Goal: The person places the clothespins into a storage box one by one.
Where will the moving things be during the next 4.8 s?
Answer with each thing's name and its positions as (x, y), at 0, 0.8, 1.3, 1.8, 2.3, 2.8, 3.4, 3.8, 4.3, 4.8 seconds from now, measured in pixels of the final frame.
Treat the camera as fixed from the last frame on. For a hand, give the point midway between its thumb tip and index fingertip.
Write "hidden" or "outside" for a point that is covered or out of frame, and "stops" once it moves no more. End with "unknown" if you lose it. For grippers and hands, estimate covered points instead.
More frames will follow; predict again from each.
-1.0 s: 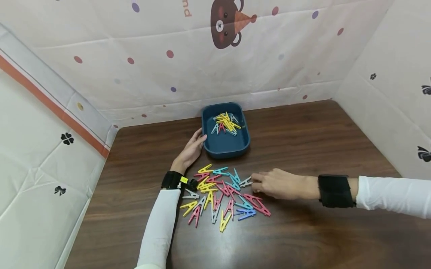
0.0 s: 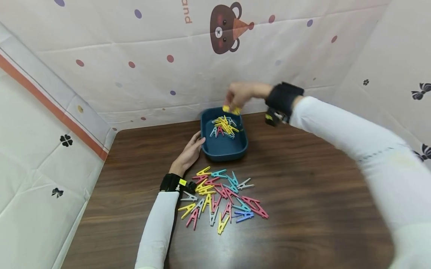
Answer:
yellow clothespin: (231, 110) (225, 128) (223, 139) stops
red clothespin: (260, 211) (260, 211) (260, 211) (258, 209) (255, 207) (232, 110) (226, 112) (229, 123) (235, 131) (235, 131)
right hand: (231, 110) (220, 123) (224, 129) (254, 210) (260, 209) (234, 114) (226, 112) (225, 123) (240, 112) (244, 187)

